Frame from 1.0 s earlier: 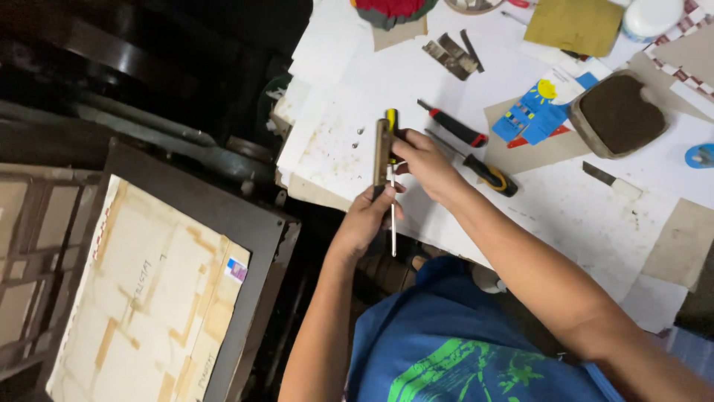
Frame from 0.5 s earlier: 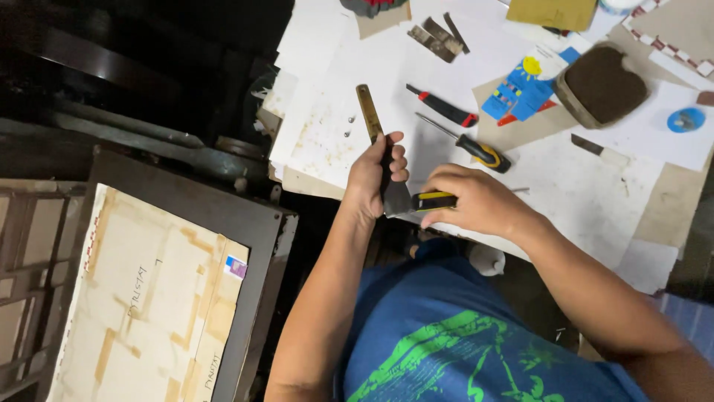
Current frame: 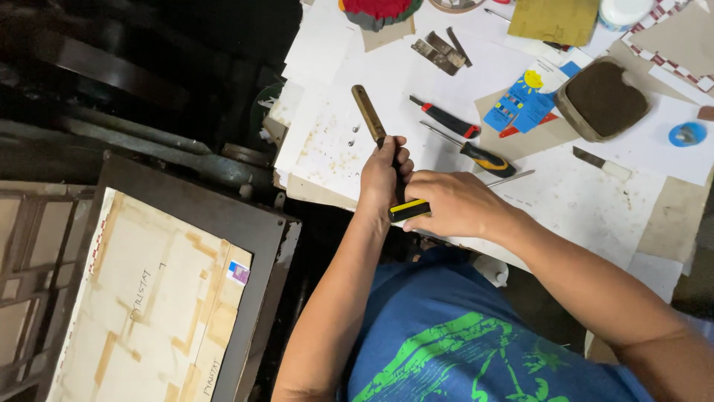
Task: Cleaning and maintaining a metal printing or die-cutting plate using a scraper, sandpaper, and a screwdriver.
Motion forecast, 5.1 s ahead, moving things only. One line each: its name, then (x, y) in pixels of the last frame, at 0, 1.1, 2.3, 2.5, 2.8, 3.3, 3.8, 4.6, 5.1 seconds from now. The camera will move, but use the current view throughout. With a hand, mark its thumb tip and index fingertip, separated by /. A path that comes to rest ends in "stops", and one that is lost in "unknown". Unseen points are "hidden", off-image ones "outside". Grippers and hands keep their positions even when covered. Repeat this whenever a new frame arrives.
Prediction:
wooden-handled metal scraper: (386, 151) (397, 148) (416, 145) (418, 142) (420, 148) (416, 145) (411, 146) (416, 153) (413, 152)
black screwdriver with yellow stripes: (455, 197) (455, 187) (475, 191) (475, 195) (504, 195) (501, 211) (476, 217) stops
left hand: (388, 137)/(402, 143) (399, 138)/(415, 145) (416, 131)/(434, 140) (417, 132)/(436, 143) (414, 136)/(439, 144) (413, 135)/(444, 143) (406, 134)/(433, 135) (411, 137)/(431, 142) (407, 138)/(427, 142)
right hand: (407, 230)/(415, 205) (425, 232)/(423, 202) (431, 236)/(432, 200) (433, 231)/(440, 204) (465, 222)/(477, 205) (471, 234)/(480, 218) (450, 259)/(464, 221) (438, 248)/(459, 214) (443, 221)/(457, 208)

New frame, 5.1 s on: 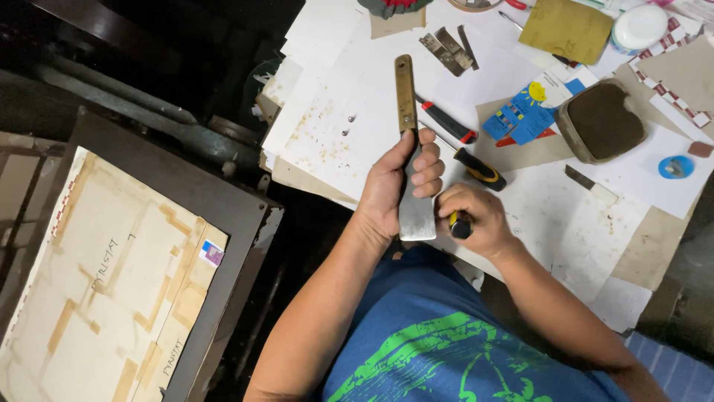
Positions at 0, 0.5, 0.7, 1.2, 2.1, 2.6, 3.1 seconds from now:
wooden-handled metal scraper: (411, 145) (395, 132) (411, 130) stops
black screwdriver with yellow stripes: (460, 219) (499, 153) (512, 148) (509, 149) (505, 147) (420, 147) (392, 163)
small metal screw: (345, 132) (345, 132) (345, 132) hidden hidden hidden (245, 214)
left hand: (406, 130)/(425, 137) (407, 134)/(393, 135) (424, 139)/(396, 125) (364, 137)/(336, 122) (256, 200)/(255, 193) (264, 208)/(256, 205) (260, 210)/(239, 191)
right hand: (432, 221)/(447, 209) (458, 142)/(465, 125) (471, 129)/(483, 115) (465, 135)/(484, 116) (484, 156)/(492, 132) (422, 148)/(427, 126) (394, 165)/(395, 144)

